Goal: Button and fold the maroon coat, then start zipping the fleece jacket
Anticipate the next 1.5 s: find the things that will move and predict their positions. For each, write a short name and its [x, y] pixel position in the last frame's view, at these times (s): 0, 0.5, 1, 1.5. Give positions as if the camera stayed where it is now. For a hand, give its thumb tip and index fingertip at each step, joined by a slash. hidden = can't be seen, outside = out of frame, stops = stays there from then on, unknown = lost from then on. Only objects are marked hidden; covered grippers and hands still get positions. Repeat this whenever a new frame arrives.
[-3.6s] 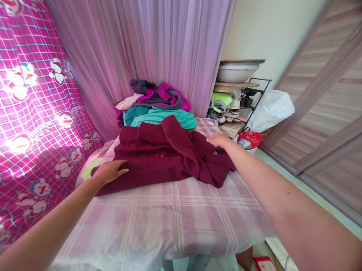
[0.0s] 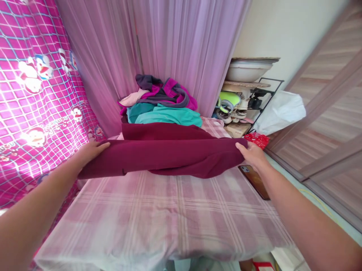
maroon coat: [170, 152] [174, 161] [177, 152] [178, 151]
left hand: [112, 144]/[104, 148] [118, 164]/[109, 164] [119, 159]/[113, 156] [152, 171]/[152, 156]
right hand: [234, 145]/[236, 145] [205, 189]/[205, 186] [205, 152]/[205, 153] [205, 152]/[204, 152]

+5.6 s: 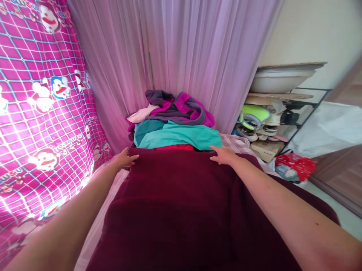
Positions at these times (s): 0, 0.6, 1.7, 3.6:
maroon coat: [189, 207] [187, 205] [199, 200] [198, 213]
left hand: [139, 156]/[131, 149] [144, 134]/[138, 128] [194, 226]/[193, 198] [134, 180]/[134, 175]
right hand: [211, 157]/[208, 147] [211, 154]/[212, 151] [257, 195]/[257, 189] outside/[275, 259]

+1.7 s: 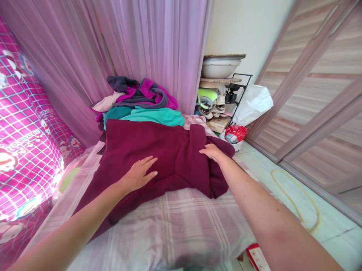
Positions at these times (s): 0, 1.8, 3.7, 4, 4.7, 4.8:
maroon coat: [161, 160] [158, 164] [162, 151] [162, 152] [165, 151] [165, 162]
left hand: [155, 172]/[157, 159] [106, 153]/[108, 153] [99, 162]/[106, 158] [118, 168]/[120, 164] [90, 186]/[103, 183] [85, 198]/[98, 194]
right hand: [198, 150]/[200, 147] [205, 188]/[199, 175] [224, 75]/[223, 75] [202, 119]/[204, 117] [224, 154]/[218, 152] [225, 165]/[220, 164]

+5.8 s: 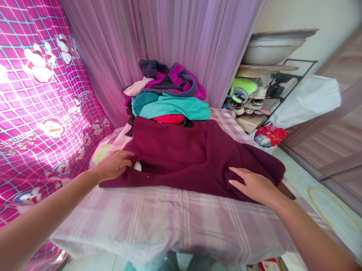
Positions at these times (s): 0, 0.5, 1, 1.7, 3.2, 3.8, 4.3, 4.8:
maroon coat: [189, 159] [192, 159] [192, 159] [191, 158] [191, 158] [193, 159] [189, 158] [206, 157]
crumpled white tissue: [137, 166] [137, 172] [143, 173] hidden hidden [139, 165] [140, 164] [170, 152]
left hand: [128, 166]/[132, 168] [133, 171]/[141, 167] [142, 169]/[143, 169] [139, 165]/[144, 165] [133, 167]/[126, 165] [128, 165]/[130, 163] [128, 162]/[131, 160] [130, 159]/[130, 160]
right hand: [231, 179]/[228, 169] [231, 181]/[229, 171] [230, 181]/[227, 172] [232, 182]/[227, 173] [206, 171]/[201, 167] [146, 165]/[146, 166] [139, 167]/[141, 165] [180, 154]/[181, 156]

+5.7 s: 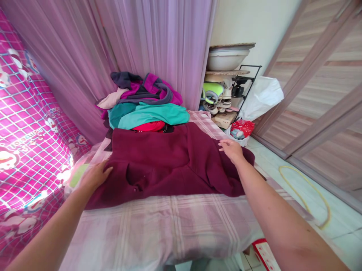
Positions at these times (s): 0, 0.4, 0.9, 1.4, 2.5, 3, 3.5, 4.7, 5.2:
left hand: [113, 167]/[111, 161] [98, 173]/[97, 169] [110, 170]/[117, 162] [93, 176]/[94, 178] [127, 173]/[123, 165] [132, 164]/[128, 159] [176, 137]/[190, 134] [140, 162]/[141, 151] [118, 137]/[115, 132]
right hand: [220, 143]/[218, 143] [207, 154]/[210, 145] [182, 171]/[182, 169] [178, 163]/[185, 165] [169, 176]/[164, 163] [207, 146]/[207, 149] [183, 157]/[177, 158] [215, 176]/[212, 155] [226, 157]/[220, 155]

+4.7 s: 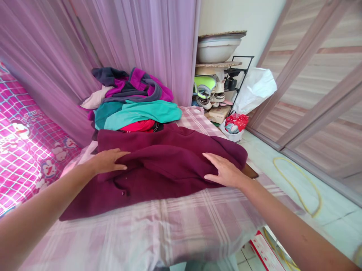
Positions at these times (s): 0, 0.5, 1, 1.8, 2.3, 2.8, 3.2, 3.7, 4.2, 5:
left hand: [127, 166]/[130, 154] [95, 142]/[96, 135] [100, 188]/[110, 183] [90, 165]/[93, 170] [93, 187]/[91, 177] [83, 181]/[88, 168] [90, 185]/[95, 170] [93, 178]/[94, 174] [90, 179]/[89, 159] [89, 160]/[93, 154]
right hand: [206, 176]/[202, 154] [216, 156]/[210, 153] [209, 171]/[204, 171] [213, 169]/[206, 168] [212, 171]/[205, 170] [212, 172]/[205, 171] [189, 163]/[185, 159] [165, 178]/[163, 167] [163, 176]/[162, 167] [162, 175]/[161, 166]

